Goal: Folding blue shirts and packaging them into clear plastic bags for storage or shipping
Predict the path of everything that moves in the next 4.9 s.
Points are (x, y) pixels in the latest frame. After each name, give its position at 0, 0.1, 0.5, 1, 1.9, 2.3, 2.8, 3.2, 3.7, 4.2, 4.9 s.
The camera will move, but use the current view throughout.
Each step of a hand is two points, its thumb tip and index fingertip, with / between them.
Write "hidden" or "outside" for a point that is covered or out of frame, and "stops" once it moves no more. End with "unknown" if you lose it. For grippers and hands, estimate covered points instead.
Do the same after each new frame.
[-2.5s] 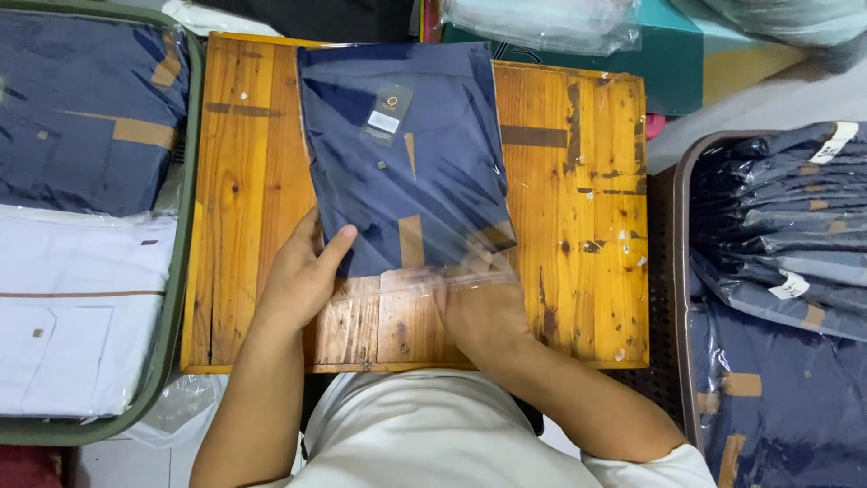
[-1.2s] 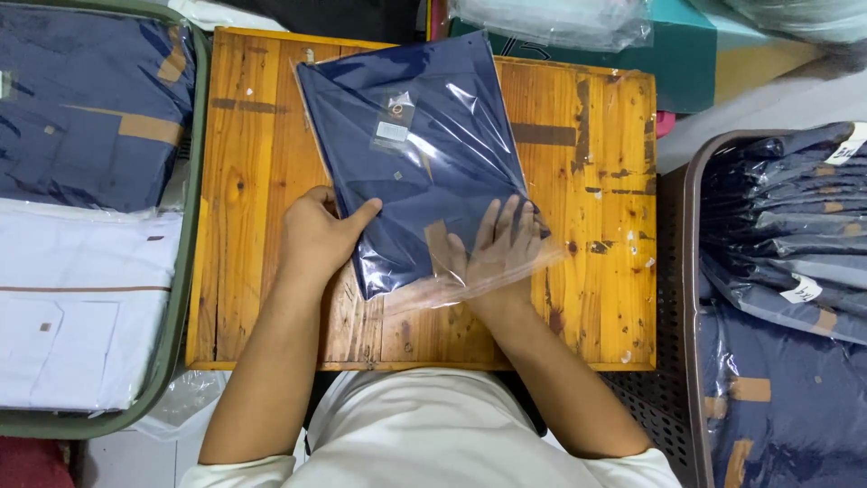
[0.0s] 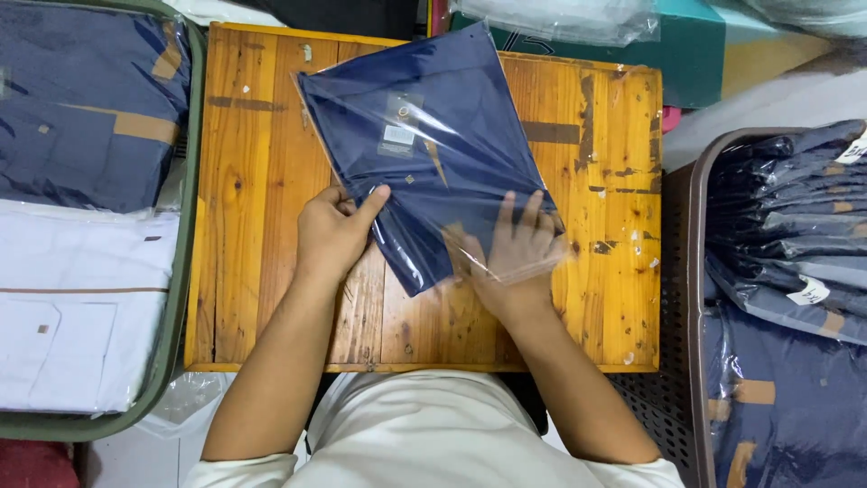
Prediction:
navy shirt in clear plastic bag: (427, 163) (425, 164) (410, 164) (400, 162) (402, 166) (403, 163) (401, 160) (399, 161) (330, 174) (469, 150) (470, 144)
left hand: (386, 191)/(363, 201) (385, 180)/(372, 199) (354, 188)/(324, 180) (391, 212)/(344, 152) (378, 135)/(330, 87) (378, 134)/(349, 90) (329, 149)/(297, 123) (311, 200)/(309, 206) (312, 160)/(296, 157) (564, 143)/(548, 124) (426, 134)/(392, 66)
right hand: (467, 241)/(510, 189) (467, 257)/(500, 208) (551, 299)/(547, 289) (446, 235)/(480, 182) (422, 172)/(456, 118) (415, 178)/(453, 120) (441, 172)/(475, 115) (391, 247)/(422, 176) (435, 221)/(381, 169) (669, 223)/(578, 182) (536, 256)/(546, 199)

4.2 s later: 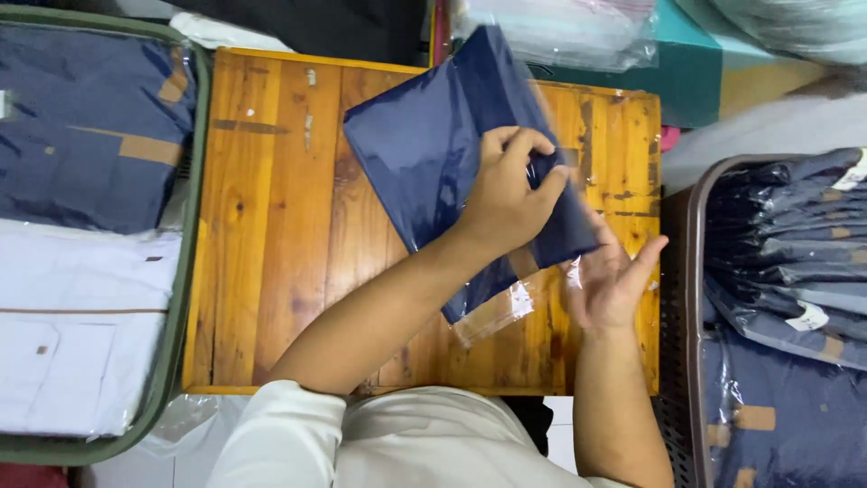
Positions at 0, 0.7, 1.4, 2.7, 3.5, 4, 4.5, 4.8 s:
navy shirt in clear plastic bag: (467, 176) (469, 168) (427, 167) (429, 161) (427, 164) (419, 166) (417, 166) (409, 165)
left hand: (561, 171)/(545, 152) (425, 158)/(393, 92) (334, 188)/(325, 185) (356, 269)/(370, 244) (337, 273)/(344, 232) (323, 293)/(326, 251) (324, 293)/(329, 259) (324, 291)/(325, 258)
right hand: (665, 251)/(576, 206) (534, 278)/(544, 223) (525, 224)/(528, 218) (435, 269)/(420, 237) (437, 258)/(424, 229) (355, 300)/(344, 288) (335, 292)/(330, 278) (335, 280)/(338, 276)

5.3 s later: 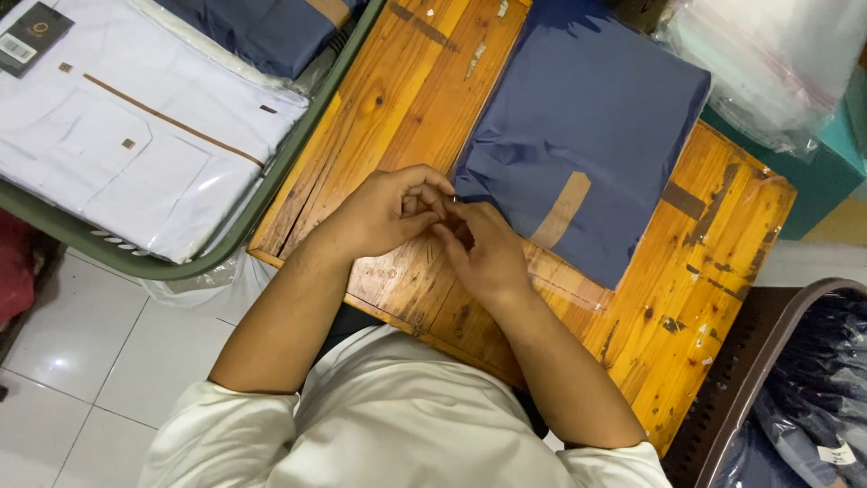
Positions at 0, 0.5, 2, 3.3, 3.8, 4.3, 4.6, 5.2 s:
thin adhesive backing strip: hidden hidden hidden (455, 222) (558, 313) (693, 427) (657, 392) (694, 355)
left hand: (432, 219)/(454, 196) (430, 218)/(448, 197) (449, 214)/(452, 208) (430, 200)/(440, 196) (485, 291)/(528, 256) (601, 341)/(618, 341) (614, 400)/(632, 404) (519, 260)/(549, 232)
right hand: (442, 225)/(449, 207) (444, 217)/(450, 213) (451, 222)/(452, 210) (444, 260)/(445, 254) (566, 374)/(571, 370) outside (658, 391)/(672, 369) (662, 369)/(692, 365)

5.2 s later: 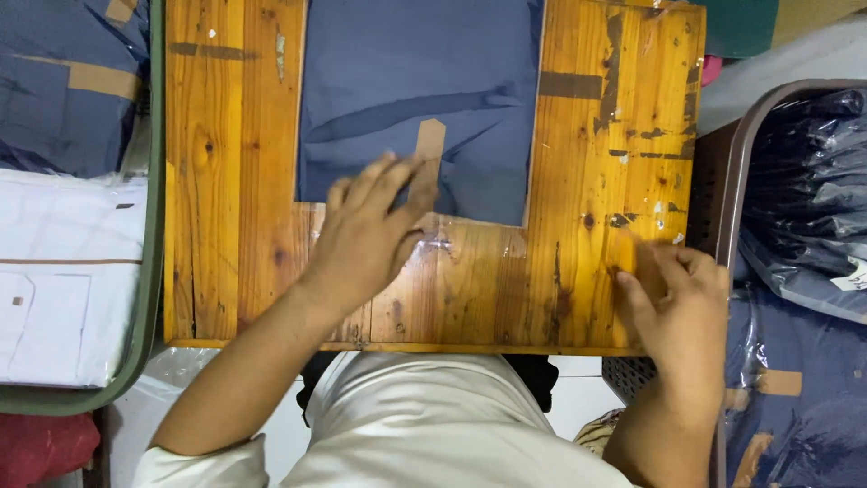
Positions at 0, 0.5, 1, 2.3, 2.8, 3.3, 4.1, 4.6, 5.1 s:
thin adhesive backing strip: (648, 247) (662, 235) stops
left hand: (419, 236)/(431, 196) (432, 215)/(459, 175) (442, 209)/(461, 169) (384, 240)/(391, 230) (384, 235)/(390, 222) (366, 226)/(371, 214) (326, 219)/(337, 216) (315, 213)/(323, 215) (321, 207)/(321, 207)
right hand: (622, 274)/(652, 257) (463, 235)/(481, 165) (481, 206)/(472, 161) (514, 239)/(515, 213) (447, 227)/(447, 220) (466, 225)/(460, 216) (506, 224)/(495, 222) (521, 224)/(515, 220) (535, 216)/(531, 211)

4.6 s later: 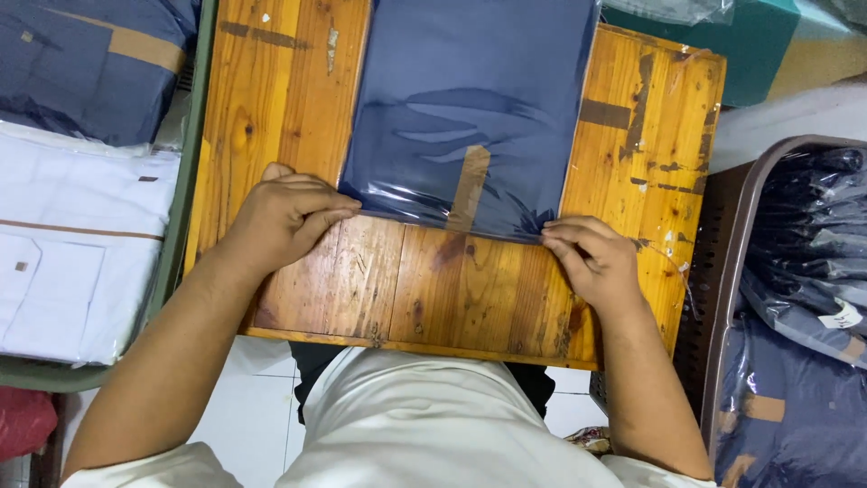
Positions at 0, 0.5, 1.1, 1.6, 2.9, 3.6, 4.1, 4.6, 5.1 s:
navy shirt in clear plastic bag: (469, 111) (469, 121) (470, 119) (469, 121) (482, 127) (481, 125) (480, 122) (436, 152) (424, 160)
left hand: (350, 208)/(356, 210) (353, 202)/(353, 202) (350, 207)/(350, 203) (348, 201)/(347, 205) (458, 274)/(466, 217) (468, 220)/(468, 162) (467, 215)/(440, 146) (447, 214)/(442, 153) (451, 225)/(437, 163)
right hand: (545, 237)/(540, 233) (556, 232)/(553, 226) (561, 224)/(560, 221) (559, 221)/(559, 219) (573, 223)/(592, 209) (497, 242)/(533, 179) (491, 272)/(551, 219) (578, 245)/(588, 200) (478, 290)/(501, 226)

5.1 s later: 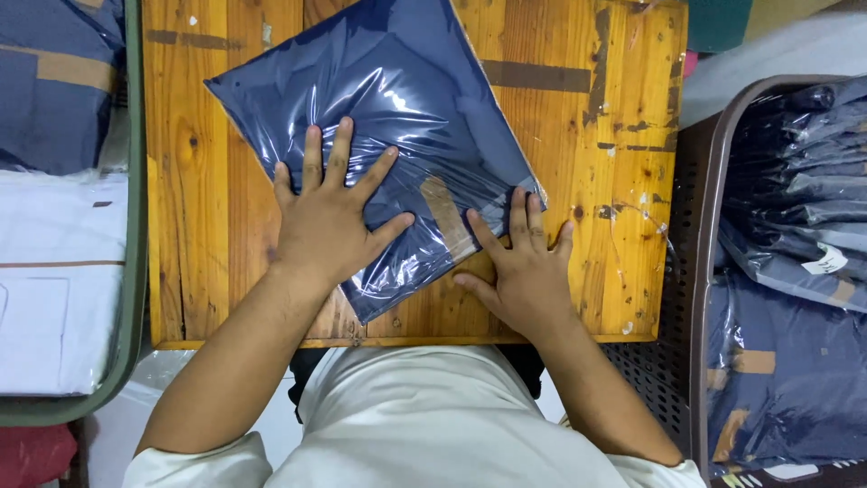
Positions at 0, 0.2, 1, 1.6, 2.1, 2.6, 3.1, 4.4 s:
navy shirt in clear plastic bag: (379, 152) (378, 158) (398, 185) (402, 191) (402, 193) (403, 192) (405, 189) (35, 113)
left hand: (413, 216)/(393, 154) (409, 223)/(392, 160) (249, 159)/(249, 125) (269, 60)/(257, 85) (410, 126)/(377, 64) (414, 130)/(379, 68) (361, 159)/(323, 87) outside
right hand: (453, 278)/(469, 211) (441, 290)/(441, 226) (512, 245)/(518, 229) (550, 153)/(530, 183) (425, 133)/(453, 72) (418, 138)/(449, 81) (426, 138)/(458, 80) (202, 118)/(213, 47)

